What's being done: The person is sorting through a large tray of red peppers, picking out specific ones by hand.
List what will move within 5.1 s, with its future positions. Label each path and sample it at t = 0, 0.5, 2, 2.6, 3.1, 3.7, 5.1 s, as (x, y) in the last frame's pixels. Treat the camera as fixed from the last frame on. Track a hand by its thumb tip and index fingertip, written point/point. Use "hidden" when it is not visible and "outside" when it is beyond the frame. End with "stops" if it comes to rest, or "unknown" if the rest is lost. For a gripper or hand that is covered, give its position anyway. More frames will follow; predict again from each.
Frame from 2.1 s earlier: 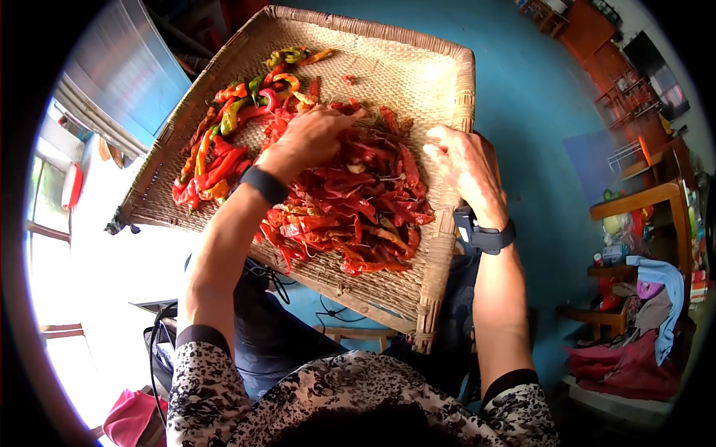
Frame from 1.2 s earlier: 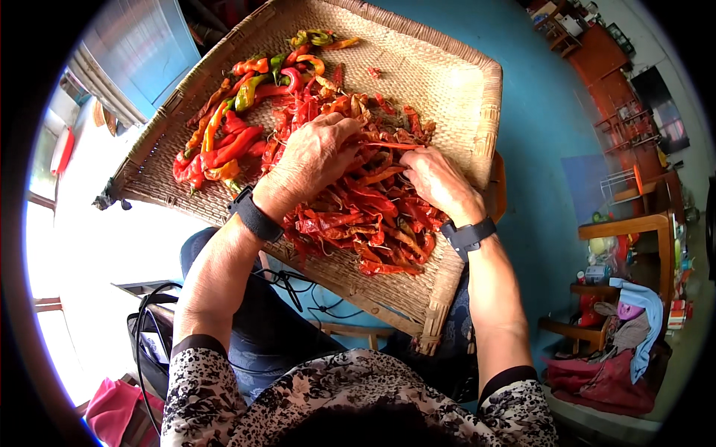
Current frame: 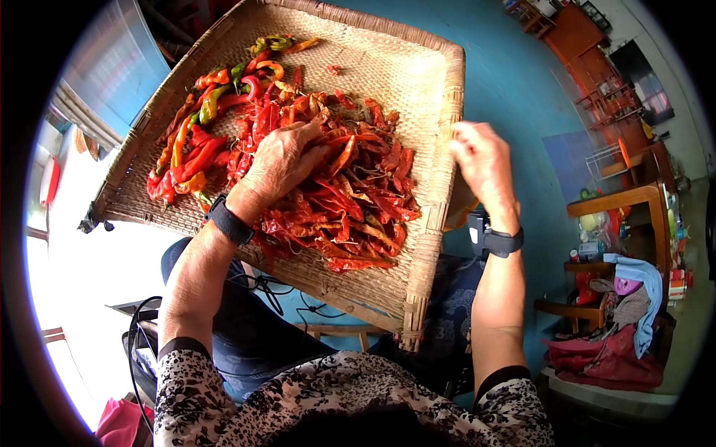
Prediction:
small orange-red dried pepper: hidden hidden hidden hidden (400, 162) (470, 138) hidden
left hand: (323, 148)/(316, 141) (323, 154)/(315, 146) (322, 151)/(316, 142) (326, 157)/(318, 150) (316, 152)/(312, 142) (323, 145)/(317, 136) (345, 152)/(344, 146)
right hand: (455, 148)/(454, 133) (405, 166)/(404, 161) (432, 131)/(431, 132) (408, 170)/(406, 155) (401, 167)/(406, 164) (467, 121)/(466, 118) (407, 153)/(411, 121)

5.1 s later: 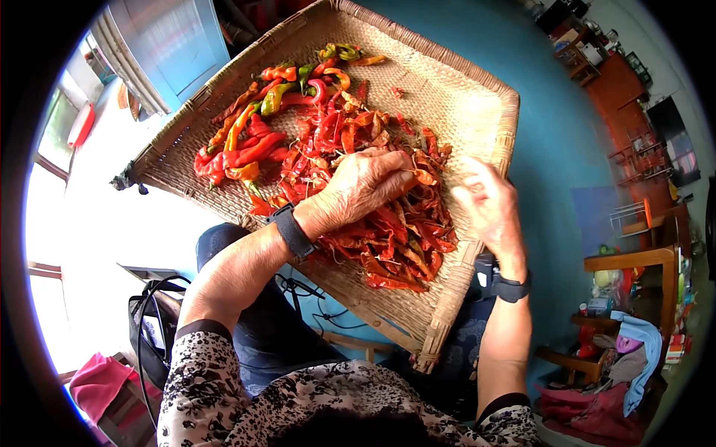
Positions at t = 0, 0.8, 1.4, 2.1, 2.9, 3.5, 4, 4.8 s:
slender orange pepper: hidden hidden hidden hidden (419, 195) (419, 195) (417, 193) (528, 154)
left hand: (404, 176)/(403, 170) (356, 142)/(338, 107) (393, 202)/(409, 188) (343, 172)/(353, 154) (361, 180)/(377, 161) (360, 175)/(370, 164) (356, 175)/(362, 165) (345, 175)/(361, 164)
right hand: (458, 188)/(467, 159) (514, 186)/(522, 182) (426, 185)/(427, 156) (425, 202)/(435, 198) (525, 175)/(525, 178) (428, 199)/(424, 181) (435, 185)/(434, 178) (539, 167)/(539, 167)

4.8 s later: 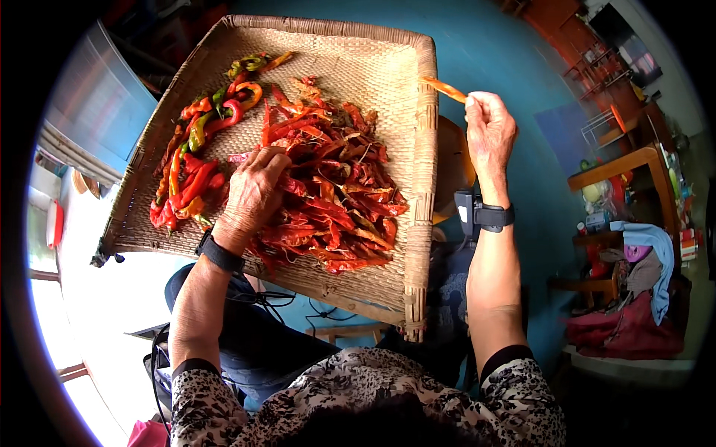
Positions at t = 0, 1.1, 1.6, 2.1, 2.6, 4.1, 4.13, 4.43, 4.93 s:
curved red pepper: hidden (367, 129) (460, 109) hidden hidden hidden hidden hidden hidden
left hand: (276, 177)/(286, 162) (275, 179)/(287, 163) (280, 175)/(287, 163) (276, 176)/(283, 163) (276, 171)/(279, 159) (292, 184)/(292, 179) (292, 182)/(292, 177) (286, 183)/(289, 175) (297, 190)/(300, 179)
right hand: (465, 99)/(466, 99) (395, 114)/(393, 107) (485, 102)/(488, 94) (360, 177)/(371, 171) (365, 168)/(363, 156) (385, 140)/(384, 133) (382, 138)/(381, 131) (343, 103)/(344, 93) (316, 80)/(327, 65)

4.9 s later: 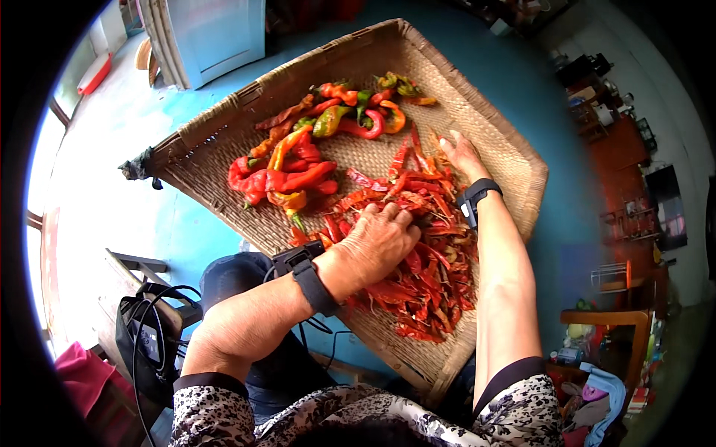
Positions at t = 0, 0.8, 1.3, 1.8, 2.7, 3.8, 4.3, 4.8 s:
orange dried pepper: hidden hidden (452, 257) (515, 223) hidden hidden hidden hidden
small red dried pepper: hidden hidden hidden hidden hidden (498, 248) (536, 243) hidden
left hand: (397, 244)/(404, 236) (390, 236)/(399, 224) (401, 238)/(415, 229) (401, 244)/(412, 239) (395, 244)/(413, 237) (409, 250)/(434, 243) (414, 256)/(429, 248) (415, 260)/(441, 253)
right hand: (439, 139)/(451, 130) (427, 249)/(424, 231) (454, 263)/(455, 249) (512, 237)/(522, 212) (467, 216)/(470, 204) (509, 247)/(506, 234) (539, 251)/(539, 243) (456, 261)/(459, 233)

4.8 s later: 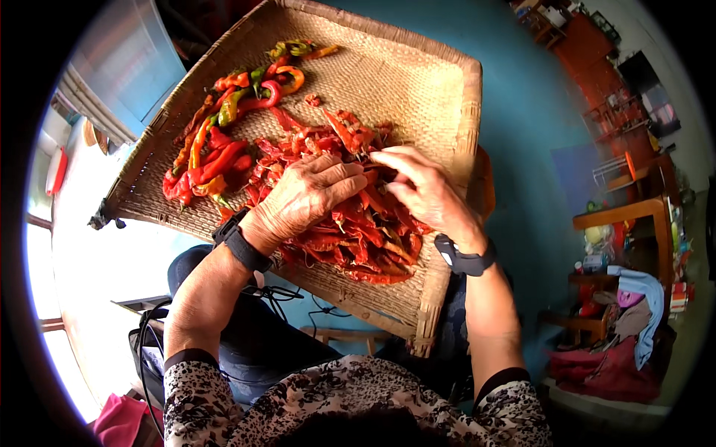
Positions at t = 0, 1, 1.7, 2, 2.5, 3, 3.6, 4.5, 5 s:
thin red dried pepper: hidden hidden (386, 127) (375, 138) (369, 161) (502, 137) hidden hidden hidden
red pepper with pale stem end: hidden hidden (327, 188) (339, 189) (337, 182) (325, 167) (313, 162) (328, 176) (343, 192)
left hand: (341, 196)/(363, 179) (339, 193)/(356, 179) (318, 176)/(339, 150) (354, 174)/(351, 127) (345, 169)/(343, 155) (324, 161)/(330, 138) (325, 150)/(320, 137) (338, 163)/(338, 148) (346, 182)/(356, 162)
right hand: (392, 184)/(381, 153) (417, 166)/(413, 134) (414, 133)/(409, 129) (391, 150)/(386, 141) (392, 170)/(386, 144) (522, 131)/(522, 121) (394, 184)/(382, 164) (495, 149)/(504, 139) (389, 161)/(390, 153)

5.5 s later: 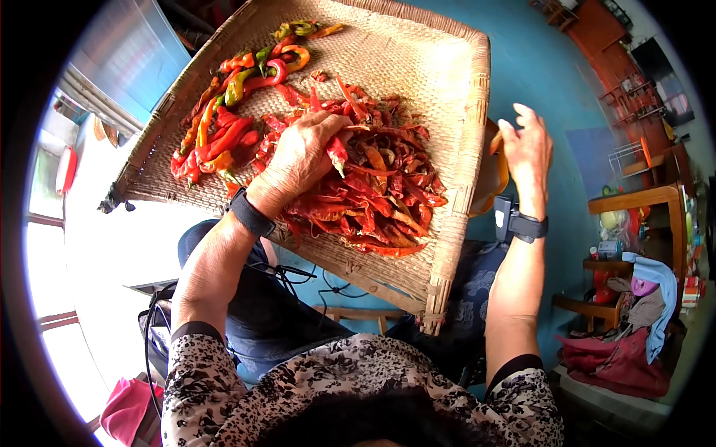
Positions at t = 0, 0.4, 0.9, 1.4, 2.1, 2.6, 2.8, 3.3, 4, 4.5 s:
red pepper with pale stem end: (337, 153) (357, 163) (312, 103) (322, 109) (337, 119) (343, 118) (345, 117) (350, 117) (332, 121) (386, 225)
pointed orange-red pepper: hidden (374, 135) (510, 106) hidden hidden hidden hidden hidden hidden hidden
bent orange pepper: hidden hidden hidden (380, 160) (512, 121) hidden hidden hidden hidden hidden
left hand: (346, 138)/(347, 121) (370, 145)/(376, 123) (323, 108)/(325, 88) (336, 150)/(350, 136) (331, 128)/(338, 113) (371, 258)/(385, 247) (368, 230)/(376, 220) (345, 125)/(348, 109) (343, 133)/(344, 121) (369, 219)/(378, 209)
right hand: (499, 119)/(508, 106) (391, 130)/(390, 127) (528, 116)/(529, 116) (389, 157)/(395, 150) (511, 111)/(515, 115) (465, 130)/(467, 117) (458, 131)/(460, 121) (418, 155)/(419, 141) (450, 142)/(455, 146) (456, 145)/(461, 132)

